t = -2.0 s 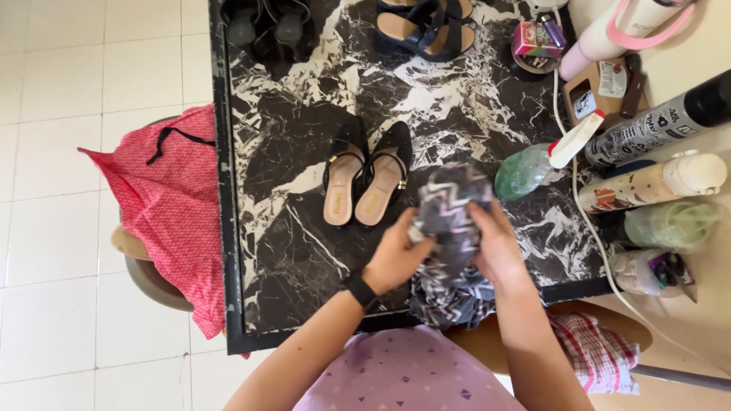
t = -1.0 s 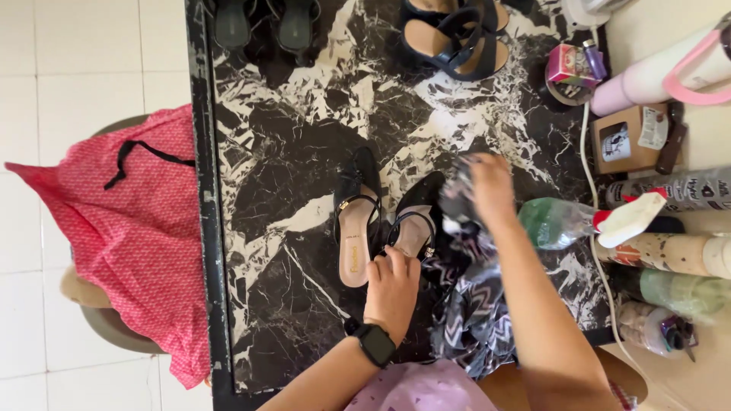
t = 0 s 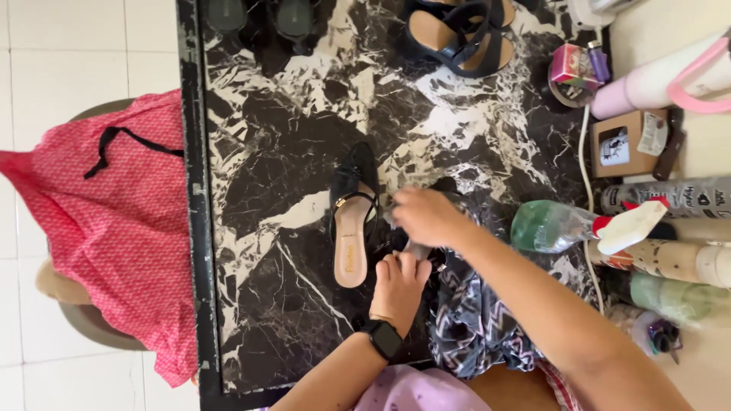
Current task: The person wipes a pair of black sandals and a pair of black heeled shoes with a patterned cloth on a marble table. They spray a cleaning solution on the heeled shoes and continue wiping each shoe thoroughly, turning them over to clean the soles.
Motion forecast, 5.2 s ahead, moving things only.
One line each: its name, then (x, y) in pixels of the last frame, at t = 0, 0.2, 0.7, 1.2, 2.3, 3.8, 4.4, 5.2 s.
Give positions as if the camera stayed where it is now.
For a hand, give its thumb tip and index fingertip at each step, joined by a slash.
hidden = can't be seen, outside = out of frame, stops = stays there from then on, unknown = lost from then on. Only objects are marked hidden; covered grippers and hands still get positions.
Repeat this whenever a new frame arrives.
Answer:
zigzag patterned cloth: (474, 291) (477, 289) (461, 288) (463, 290) (458, 316) (472, 342) (482, 359) outside
black pointed heeled mule with gold buckle: (416, 242) (427, 228) (431, 224) (432, 219) (443, 226) (451, 243) (440, 304) (473, 319)
left hand: (410, 267)/(412, 270) (413, 266)/(412, 273) (408, 269)/(411, 269) (405, 272)/(411, 270) (403, 272)/(409, 277) (417, 275)/(415, 282) (414, 276)/(409, 274) (436, 286)/(456, 294)
right hand: (399, 222)/(403, 224) (446, 174)/(448, 173) (451, 173)/(450, 166) (451, 171)/(447, 164) (452, 240)/(446, 243) (439, 274)/(431, 257) (507, 273)/(507, 262) outside

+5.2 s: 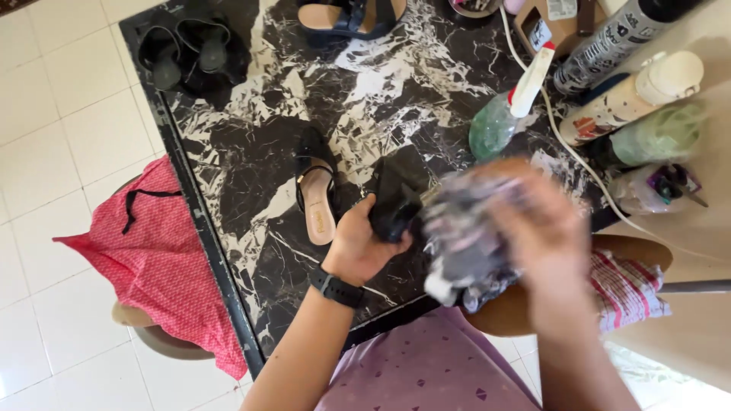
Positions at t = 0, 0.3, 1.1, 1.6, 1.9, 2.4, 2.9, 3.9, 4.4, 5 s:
zigzag patterned cloth: (474, 240) (479, 250) (454, 209) (429, 203) (432, 247) (382, 207) (433, 282) (415, 292) (434, 262) (448, 190)
black pointed heeled mule with gold buckle: (395, 200) (393, 175) (406, 177) (382, 158) (328, 156) (318, 139) (352, 109) (293, 117) (279, 118) (319, 143)
left hand: (375, 195)/(395, 196) (412, 218)/(407, 215) (384, 184)/(401, 193) (374, 177)/(398, 180) (313, 167)/(329, 142) (308, 165)/(351, 157) (289, 197)/(370, 161) (226, 209)/(272, 189) (232, 222)/(317, 234) (308, 247)/(306, 170)
right hand: (487, 201)/(476, 190) (393, 200)/(399, 190) (481, 181)/(477, 189) (405, 210)/(401, 193) (435, 221)/(426, 226) (379, 224)/(361, 214) (434, 252)/(434, 229) (386, 229)/(362, 234) (393, 91)/(374, 105) (507, 79)/(516, 62)

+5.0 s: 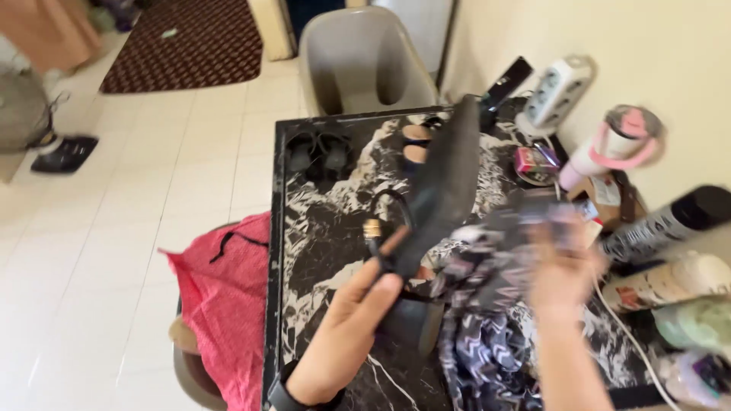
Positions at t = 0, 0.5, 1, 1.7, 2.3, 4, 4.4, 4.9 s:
zigzag patterned cloth: (491, 297) (433, 323) (514, 258) (560, 297) (494, 334) (585, 337) (487, 326) (479, 324)
black pointed heeled mule with gold buckle: (425, 217) (450, 190) (432, 240) (409, 269) (423, 288) (425, 275) (424, 277) (420, 272)
left hand: (397, 280)/(407, 232) (393, 282)/(398, 281) (381, 304)/(425, 283) (361, 317)/(394, 309) (407, 321)/(417, 310) (448, 315)/(437, 299) (413, 243)/(415, 249) (412, 259)/(426, 251)
right hand: (553, 225)/(561, 216) (432, 278)/(415, 244) (591, 196)/(616, 156) (729, 251)/(714, 219) (520, 179)/(522, 225) (611, 301)/(617, 268) (446, 306)/(452, 288) (418, 299)/(415, 283)

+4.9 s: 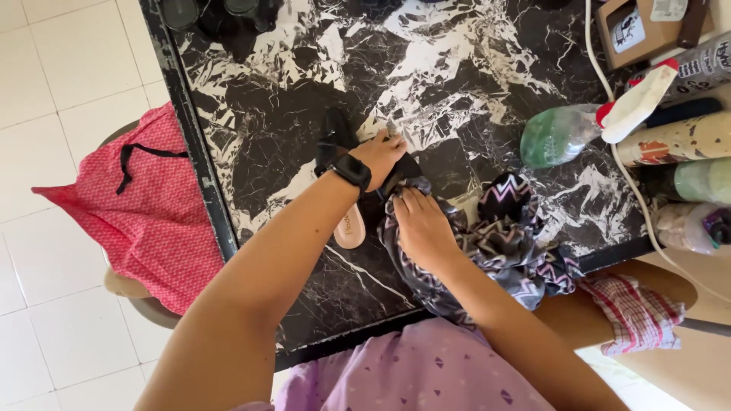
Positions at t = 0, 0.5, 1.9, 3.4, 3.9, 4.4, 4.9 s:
zigzag patterned cloth: (480, 249) (494, 250) (516, 243) (493, 252) stops
black pointed heeled mule with gold buckle: (400, 177) (412, 195) (413, 203) (236, 102) (137, 131) (99, 163) (247, 252)
left hand: (387, 162)/(404, 147) (398, 168)/(413, 150) (382, 167)/(404, 139) (254, 185)/(252, 166) (198, 234)/(217, 208) (189, 281)/(205, 250) (267, 373)/(270, 335)
right hand: (402, 220)/(395, 201) (410, 253)/(407, 219) (439, 254)/(450, 236) unknown

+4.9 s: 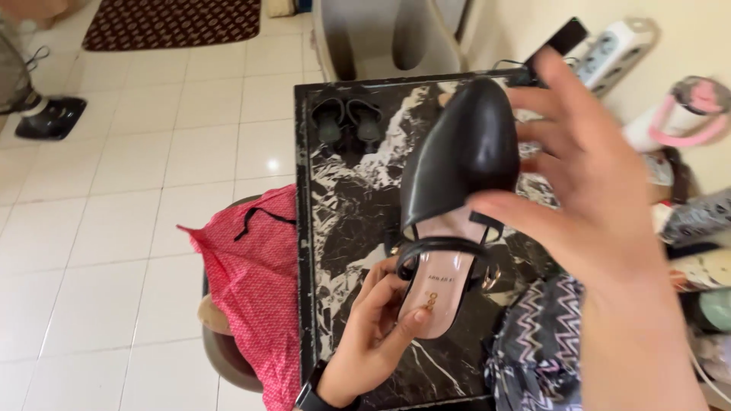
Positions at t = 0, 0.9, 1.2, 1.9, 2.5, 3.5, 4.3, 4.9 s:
zigzag patterned cloth: (537, 348) (537, 348) (537, 348) (537, 348) (537, 348) (537, 348) (529, 343) (606, 343)
black pointed heeled mule with gold buckle: (455, 211) (516, 259) (499, 256) (362, 202) stops
black pointed heeled mule with gold buckle: (400, 263) (400, 263) (400, 263) (400, 263) (397, 252) (469, 213) (526, 238) (484, 249)
left hand: (423, 310)/(417, 296) (455, 354)/(455, 329) (452, 342)/(454, 337) (359, 244)/(357, 243) (356, 226)/(353, 229) (480, 250)/(477, 251) (465, 269)/(507, 256) (440, 300)/(466, 260)
right hand: (483, 201)/(537, 77) (563, 149)/(572, 130) (571, 195)/(536, 140) (452, 211)/(447, 207) (397, 306)/(416, 296) (447, 345)/(469, 305) (565, 317)/(567, 332) (718, 283)/(685, 281)

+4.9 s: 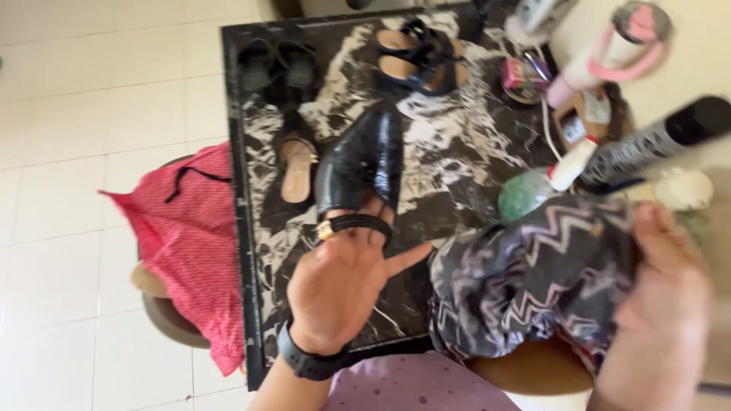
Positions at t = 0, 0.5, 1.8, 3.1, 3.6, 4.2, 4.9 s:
zigzag patterned cloth: (531, 280) (466, 294) (477, 245) (434, 257) (423, 280) (434, 280) (440, 267)
black pointed heeled mule with gold buckle: (359, 183) (293, 191) (345, 214) (298, 242) (306, 234) (323, 211) (352, 198)
left hand: (333, 244)/(364, 201) (303, 241)/(329, 202) (372, 323)/(409, 220) (388, 383)/(411, 222) (319, 382)/(404, 240) (228, 329)/(387, 220) (208, 287)/(348, 239)
right hand: (636, 215)/(608, 215) (440, 323)/(441, 316) (460, 205)/(489, 192) (415, 238)/(442, 211) (412, 266)/(431, 232) (422, 248)/(441, 231) (418, 254)/(441, 228)

